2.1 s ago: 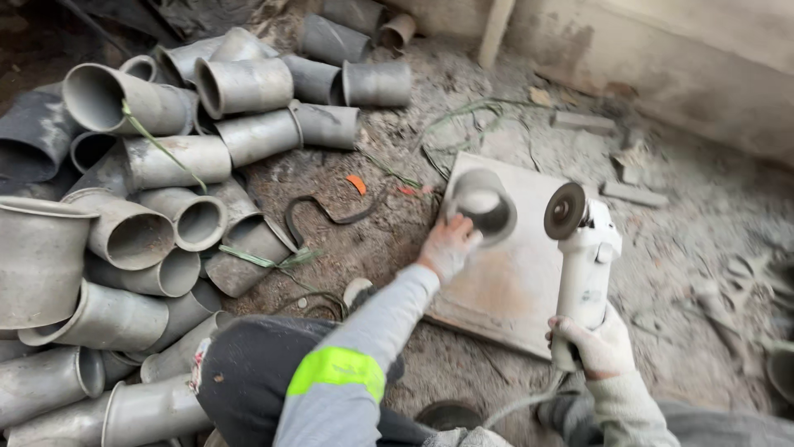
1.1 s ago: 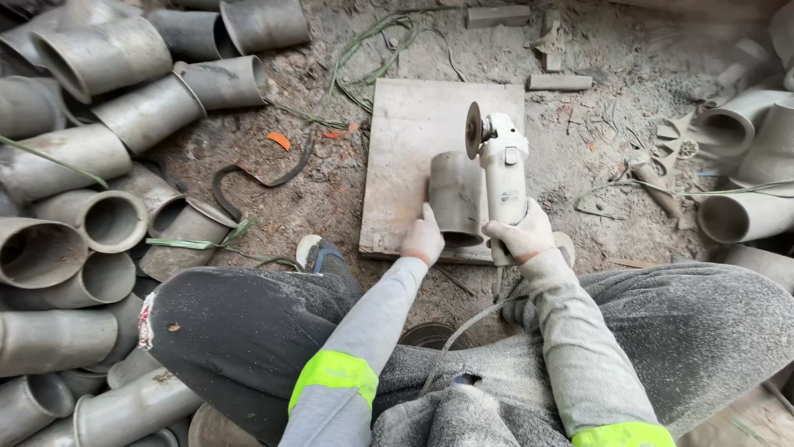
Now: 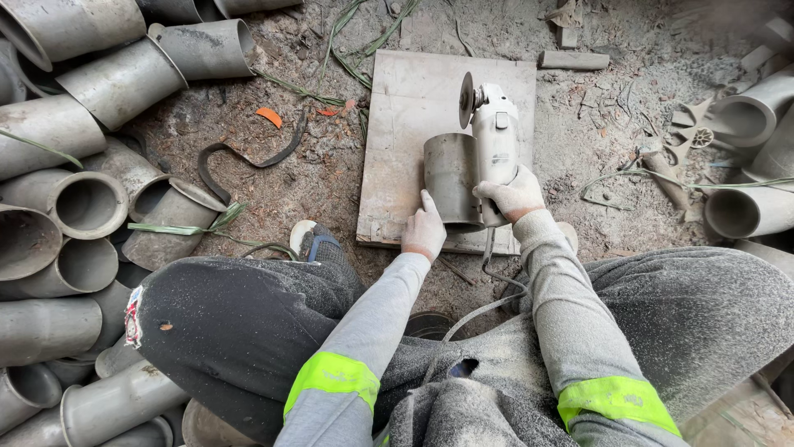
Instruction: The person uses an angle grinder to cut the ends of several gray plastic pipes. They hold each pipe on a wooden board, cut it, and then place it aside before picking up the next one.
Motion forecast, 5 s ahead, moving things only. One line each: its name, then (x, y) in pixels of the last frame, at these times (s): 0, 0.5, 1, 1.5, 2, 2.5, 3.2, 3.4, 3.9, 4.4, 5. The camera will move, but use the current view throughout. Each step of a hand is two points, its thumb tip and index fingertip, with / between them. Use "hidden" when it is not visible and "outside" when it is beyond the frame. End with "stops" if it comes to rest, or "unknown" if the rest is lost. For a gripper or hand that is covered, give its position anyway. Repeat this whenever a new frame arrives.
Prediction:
white angle grinder: (495, 145) (489, 143) (487, 143) (487, 146) (485, 151) (484, 157) (482, 168) (481, 172) (481, 181) (480, 190) (481, 197)
gray flanged plastic pipe: (452, 180) (446, 172) (447, 172) (447, 173) (445, 172) (443, 171) (440, 172) stops
left hand: (431, 217)/(419, 189) (426, 209)/(414, 183) (429, 209)/(415, 184) (429, 208)/(415, 185) (429, 208)/(414, 184) (427, 206)/(413, 184) stops
right hand: (479, 191)/(494, 174) (474, 190)/(488, 169) (472, 188)/(484, 170) (472, 190)/(483, 173) (472, 194)/(484, 176) (470, 199)/(480, 185) (470, 211)/(479, 197) (469, 216)/(478, 202) (468, 224)/(479, 212) (469, 235)/(483, 220) (469, 243)/(484, 226)

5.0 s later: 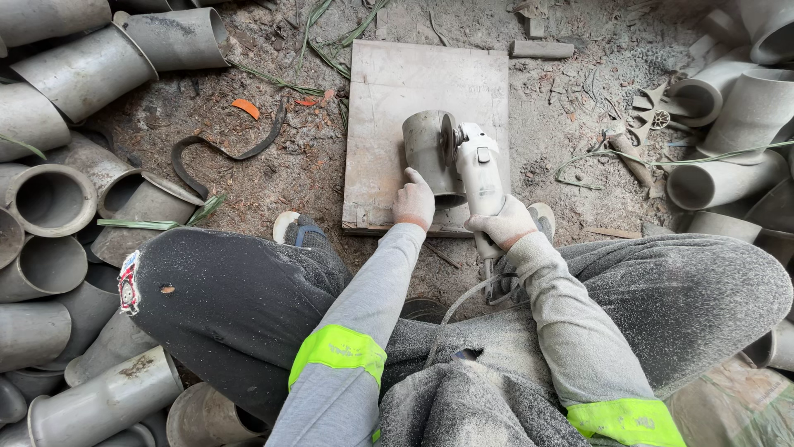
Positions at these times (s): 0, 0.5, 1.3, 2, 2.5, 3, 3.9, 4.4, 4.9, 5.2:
white angle grinder: (479, 179) (482, 189) (487, 203) (491, 211) (521, 191) (509, 227) (453, 180) (484, 169) (528, 162) (530, 164)
gray flanged plastic pipe: (432, 155) (433, 154) (434, 155) (436, 153) (350, 180) hidden hidden hidden hidden hidden
gray flanged plastic pipe: (48, 16) (48, 16) (48, 16) (48, 16) (48, 16) (48, 16) outside (283, 12) (430, 162) (439, 160)
left hand: (420, 188)/(403, 168) (421, 187)/(404, 168) (421, 186)/(406, 168) (421, 185)/(406, 165) (333, 164)/(328, 163) outside (40, 11)/(18, 16) (354, 80)/(351, 71) (440, 216)/(436, 210) (407, 199)/(397, 187)
right hand: (468, 224)/(481, 208) (473, 236)/(482, 222) (479, 250)/(491, 233) (485, 255)/(491, 242) (509, 226)/(515, 222) (491, 226)/(495, 220) (459, 222)/(467, 206) (489, 212)/(486, 210) (516, 206)/(516, 199) (517, 206)/(518, 197)

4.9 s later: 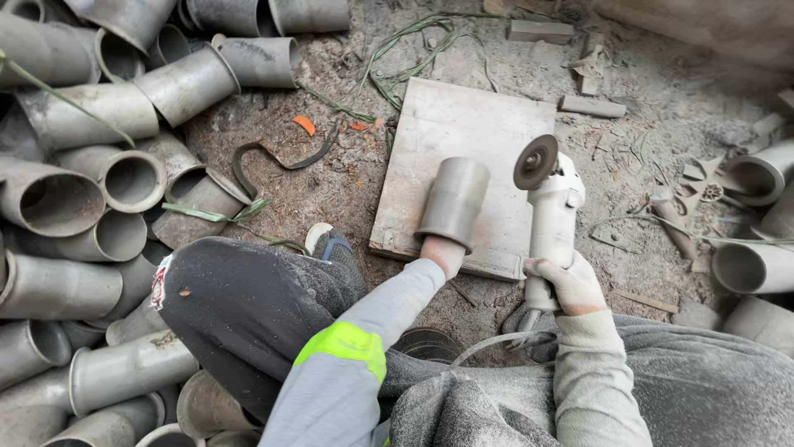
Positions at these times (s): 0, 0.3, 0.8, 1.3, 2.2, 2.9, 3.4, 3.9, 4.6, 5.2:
white angle grinder: (552, 221) (554, 224) (521, 196) (516, 182) (511, 184) (510, 188) (510, 194) (510, 201) (508, 212) (508, 224)
gray flanged plastic pipe: (454, 204) (459, 205) (470, 206) (471, 207) (468, 206) (466, 204) stops
left hand: (458, 255)/(456, 248) (427, 234)/(420, 220) (447, 232)/(444, 228) (452, 230)/(448, 231) (450, 231)/(447, 231) (450, 230)/(446, 230) stops
right hand: (534, 264)/(535, 256) (534, 264)/(537, 254) (502, 237)/(511, 227) (499, 220)/(508, 210) (496, 220)/(506, 213) (494, 225)/(505, 215) (494, 231)/(503, 223) (493, 237)/(502, 230) (491, 250)/(502, 243) (492, 264)/(503, 255)

